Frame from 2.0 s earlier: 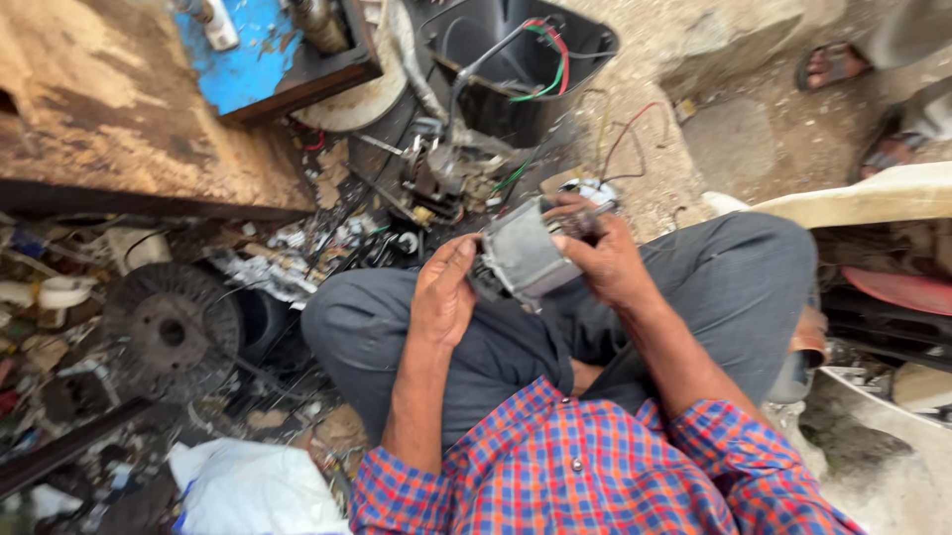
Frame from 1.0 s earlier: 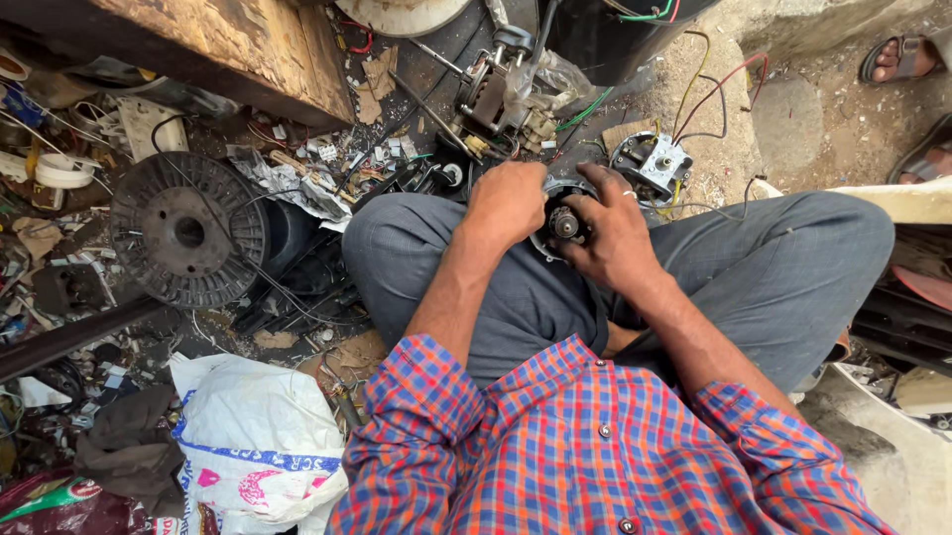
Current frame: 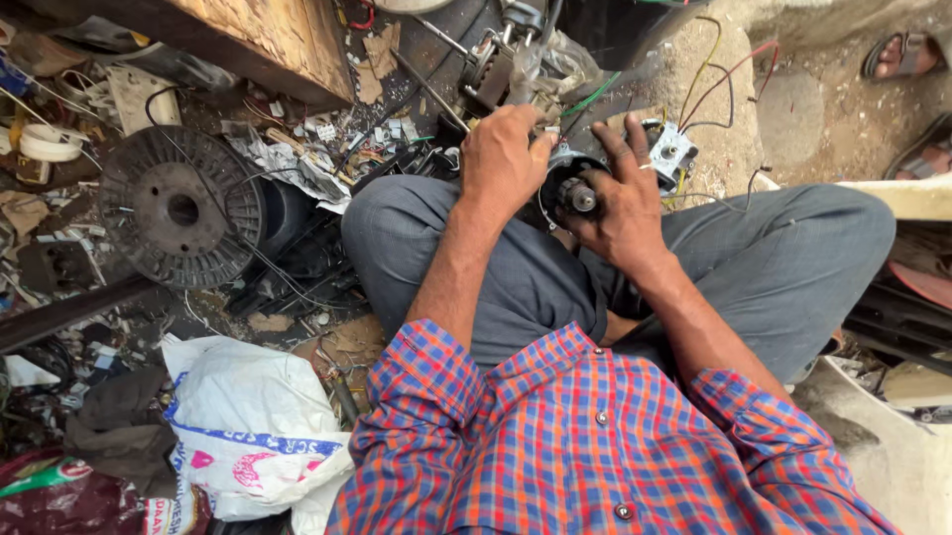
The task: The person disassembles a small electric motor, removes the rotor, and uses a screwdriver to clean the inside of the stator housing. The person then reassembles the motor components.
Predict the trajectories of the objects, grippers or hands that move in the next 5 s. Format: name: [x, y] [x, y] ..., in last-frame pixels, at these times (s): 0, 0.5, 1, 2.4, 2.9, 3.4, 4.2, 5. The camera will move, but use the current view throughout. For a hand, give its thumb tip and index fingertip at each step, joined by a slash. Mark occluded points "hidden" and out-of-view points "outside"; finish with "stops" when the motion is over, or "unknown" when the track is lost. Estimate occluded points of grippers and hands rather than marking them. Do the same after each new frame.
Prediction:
grey metal motor housing: [570, 189] [567, 202] [593, 205] stops
rotor with shaft and black fan: [579, 198] [616, 210] [697, 179] [706, 179] stops
left hand: [552, 143]/[540, 125] [552, 140]/[537, 126] [620, 199]/[615, 119] [624, 192]/[631, 172] [627, 195]/[638, 176] [612, 186]/[614, 164] [616, 195]/[622, 170] [621, 191]/[624, 170]
right hand: [561, 223]/[576, 182] [587, 216]/[616, 180] [729, 180]/[714, 178] [709, 188]/[688, 162] [701, 191]/[680, 165] [706, 190]/[692, 158] [700, 210]/[701, 157] [699, 209]/[701, 156]

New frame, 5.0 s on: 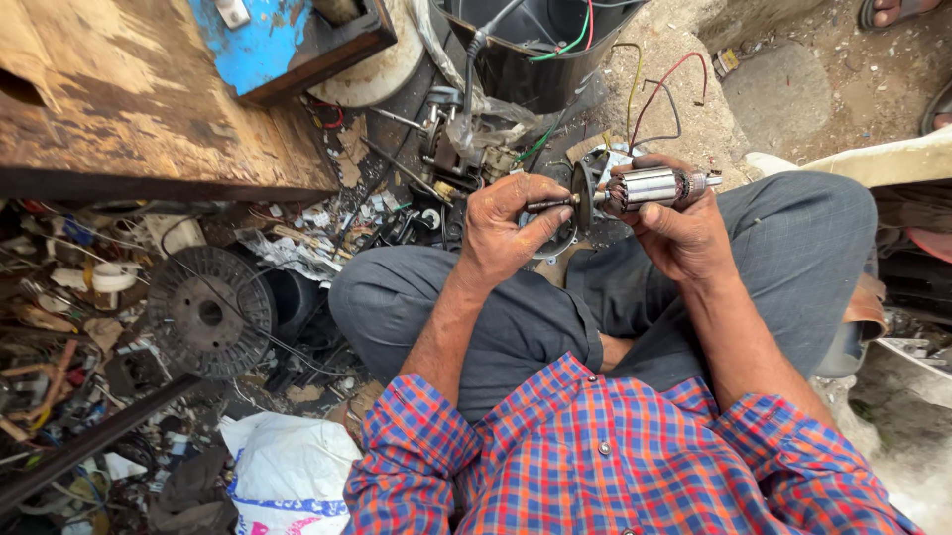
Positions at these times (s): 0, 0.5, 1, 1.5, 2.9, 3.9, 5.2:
rotor with shaft and black fan: [647, 187] [648, 188] [660, 181] [651, 184] [580, 140] [508, 109] [572, 149]
left hand: [567, 213]/[562, 194] [563, 216]/[560, 198] [562, 210]/[551, 175] [552, 212]/[550, 200] [526, 186]/[528, 128] [455, 156]/[490, 119] [514, 197]/[520, 131]
right hand: [650, 214]/[644, 160] [650, 211]/[643, 161] [666, 197]/[653, 153] [655, 206]/[644, 160] [660, 198]/[641, 154] outside/[938, 116] [636, 248]/[670, 147]

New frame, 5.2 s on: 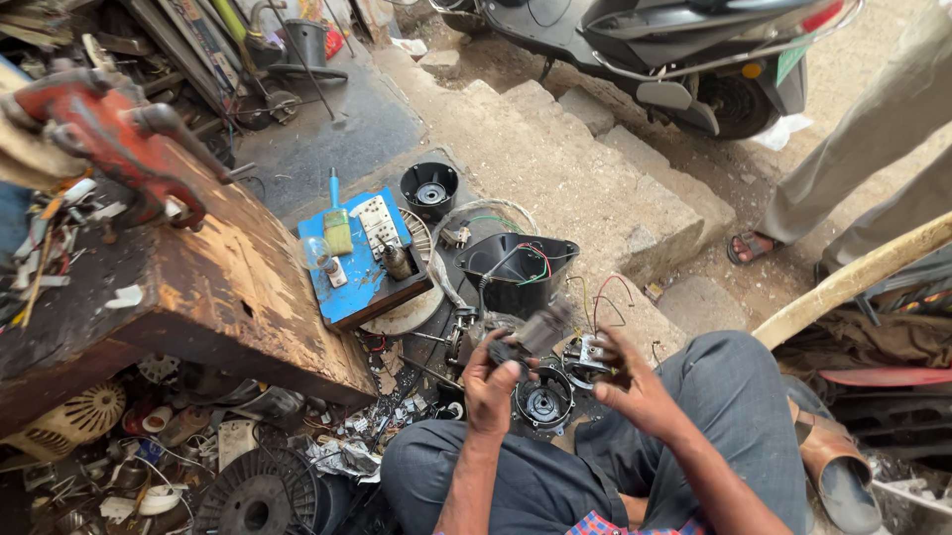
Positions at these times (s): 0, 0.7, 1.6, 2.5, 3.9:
rotor with shaft and black fan: [540, 331] [571, 358] [547, 379] [549, 390] [568, 396]
left hand: [512, 364]/[508, 329] [544, 389]/[528, 337] [524, 365]/[520, 343] [520, 365]/[528, 361] [568, 422]/[551, 363]
right hand: [599, 385]/[600, 325] [574, 367]/[554, 357] [557, 410]/[547, 384] [544, 431]/[542, 413] [562, 431]/[553, 403]

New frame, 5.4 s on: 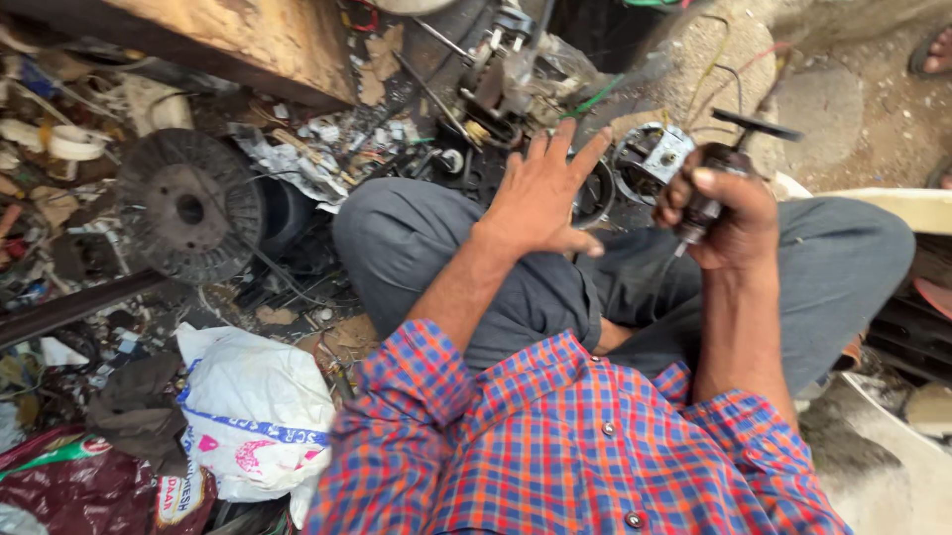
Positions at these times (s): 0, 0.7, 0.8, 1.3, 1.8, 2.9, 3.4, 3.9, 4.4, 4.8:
rotor with shaft and black fan: [714, 186] [821, 179] [818, 183] [818, 182] [638, 188] hidden hidden hidden hidden hidden
stator with bracket and coloured wires: [654, 160] [654, 160] [654, 160] [669, 151] [577, 133] [606, 128] [638, 145] [627, 183] [639, 165] [672, 139]
left hand: [590, 236]/[603, 128] [618, 231]/[670, 149] [640, 210]/[709, 154] [625, 172]/[634, 105] [500, 127]/[544, 112] [543, 116]/[572, 93] [569, 132]/[621, 136] [561, 174]/[592, 182] [570, 160]/[619, 142] [659, 195]/[645, 73]
right hand: [714, 175]/[693, 179] [859, 146]/[820, 146] [865, 149]/[825, 149] [839, 149]/[819, 156] [626, 199]/[645, 181] [628, 205]/[634, 174] [614, 207]/[692, 89] [615, 237]/[692, 128] [633, 233]/[688, 131] [738, 160]/[670, 134]

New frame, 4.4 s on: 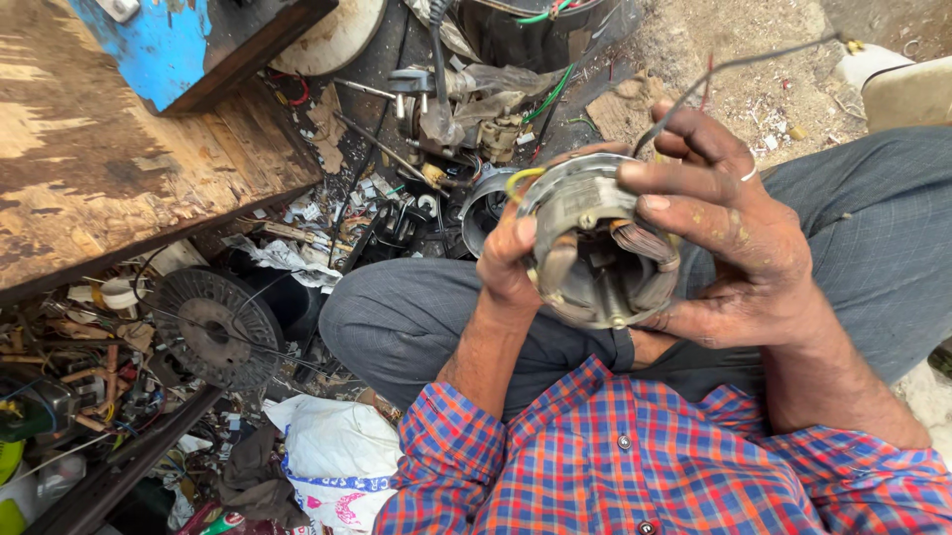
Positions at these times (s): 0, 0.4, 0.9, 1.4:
stator with bracket and coloured wires: [602, 245] [637, 197] [689, 195] [677, 167]
left hand: [529, 233]/[592, 167] [648, 250]/[572, 136] [663, 300]/[590, 133] [654, 237]/[597, 108]
right hand: [623, 317]/[649, 199] [744, 181]/[654, 136] [769, 118]/[645, 143] [749, 137]/[632, 118]

